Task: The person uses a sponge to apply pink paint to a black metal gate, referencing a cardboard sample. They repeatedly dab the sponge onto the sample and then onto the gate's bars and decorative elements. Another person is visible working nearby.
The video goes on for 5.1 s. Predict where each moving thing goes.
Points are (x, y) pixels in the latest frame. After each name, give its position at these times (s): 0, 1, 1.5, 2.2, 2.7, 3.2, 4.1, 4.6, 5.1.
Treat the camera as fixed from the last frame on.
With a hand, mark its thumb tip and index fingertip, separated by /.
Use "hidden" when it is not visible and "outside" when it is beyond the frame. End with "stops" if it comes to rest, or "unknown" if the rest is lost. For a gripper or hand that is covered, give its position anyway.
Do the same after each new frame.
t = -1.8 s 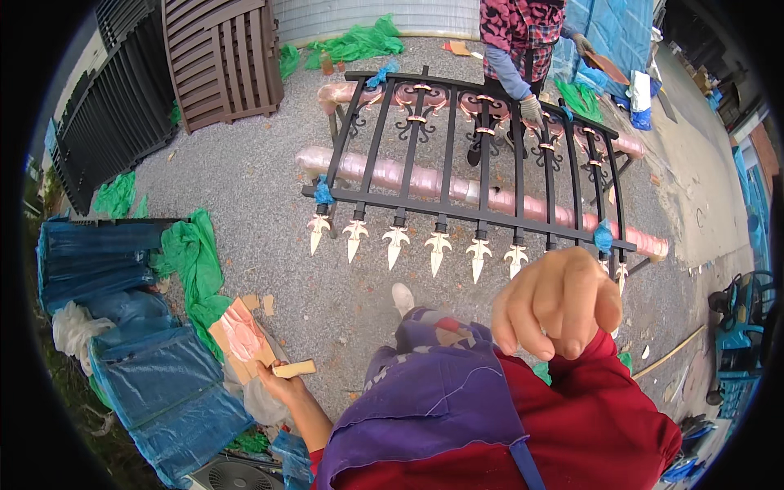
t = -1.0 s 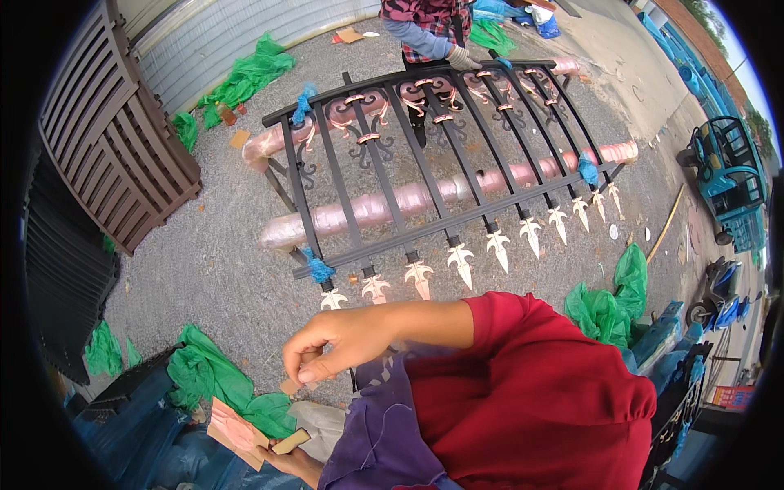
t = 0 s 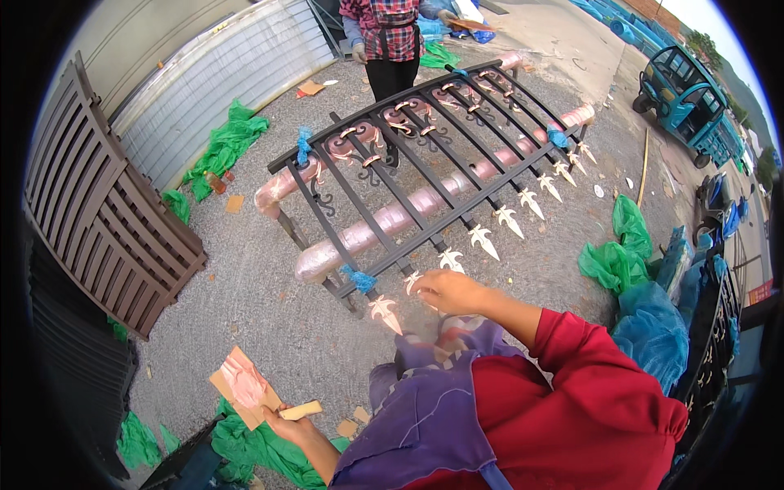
cardboard piece with pink paint: (246, 387) (314, 237) (329, 227) (341, 214) (342, 214) (343, 212) (348, 221) (343, 226) (345, 252)
yellow sponge: (300, 410) (376, 287) (389, 272) (398, 257) (400, 256) (403, 254) (410, 258) (404, 264) (414, 286)
left hand: (259, 410)/(271, 409) (339, 260)/(337, 269) (360, 250)/(350, 255) (354, 232)/(365, 237) (358, 231)/(365, 236) (357, 230)/(368, 231) (364, 235)/(369, 236) (361, 245)/(368, 246) (365, 273)/(376, 271)
right hand: (426, 295)/(419, 289) (490, 132)/(487, 123) (483, 128)/(476, 117) (487, 129)/(477, 119) (481, 124)/(479, 120) (471, 122)/(474, 126) (476, 125)/(483, 128) (480, 124)/(482, 122) (474, 128)/(471, 127)

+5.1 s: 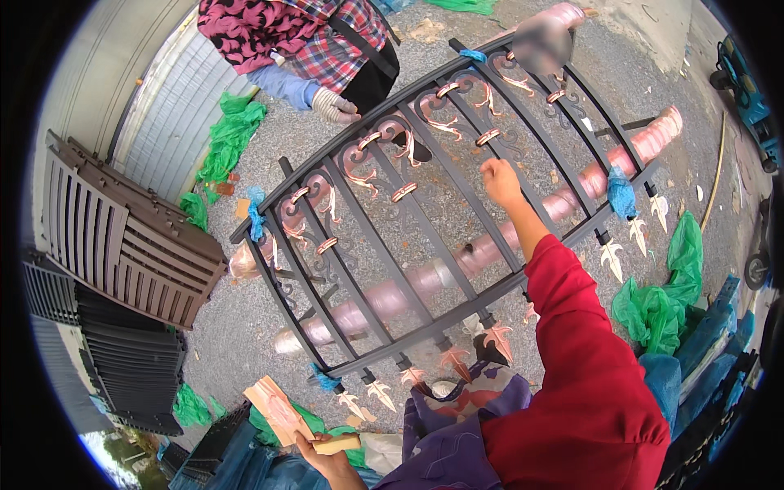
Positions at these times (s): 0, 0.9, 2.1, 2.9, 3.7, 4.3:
cardboard piece with pink paint: (278, 412) outside (280, 489) (294, 412) (530, 467) (527, 419)
yellow sponge: (337, 445) outside outside (297, 433) (485, 489) (508, 450)
left hand: (293, 435)/(304, 432) outside outside (280, 422)/(286, 420) (513, 478)/(514, 470) (525, 432)/(519, 423)

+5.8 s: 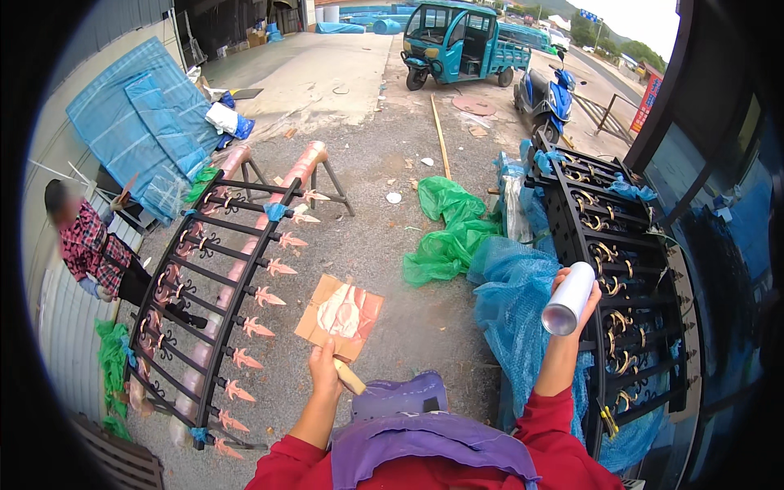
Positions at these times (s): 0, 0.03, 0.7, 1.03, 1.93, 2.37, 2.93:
cardboard piece with pink paint: (339, 316) (340, 315) (338, 325) (315, 337) (256, 263) (254, 256) (229, 257)
yellow sponge: (349, 376) (350, 375) (352, 383) (340, 390) (281, 300) (291, 274) (266, 266)
white spray can: (568, 299) (568, 304) (572, 287) (527, 273) (392, 195) (351, 178) (310, 158)
left hand: (328, 342)/(333, 342) (329, 340)/(334, 340) (329, 351)/(334, 349) (312, 360)/(317, 361) (256, 280)/(260, 281) (260, 269)/(263, 271) (236, 267)/(239, 269)
right hand: (596, 289)/(570, 280) (591, 293)/(564, 284) (594, 269)/(570, 264) (540, 253)/(513, 252) (390, 165)/(372, 176) (345, 151)/(335, 164) (304, 137)/(295, 151)

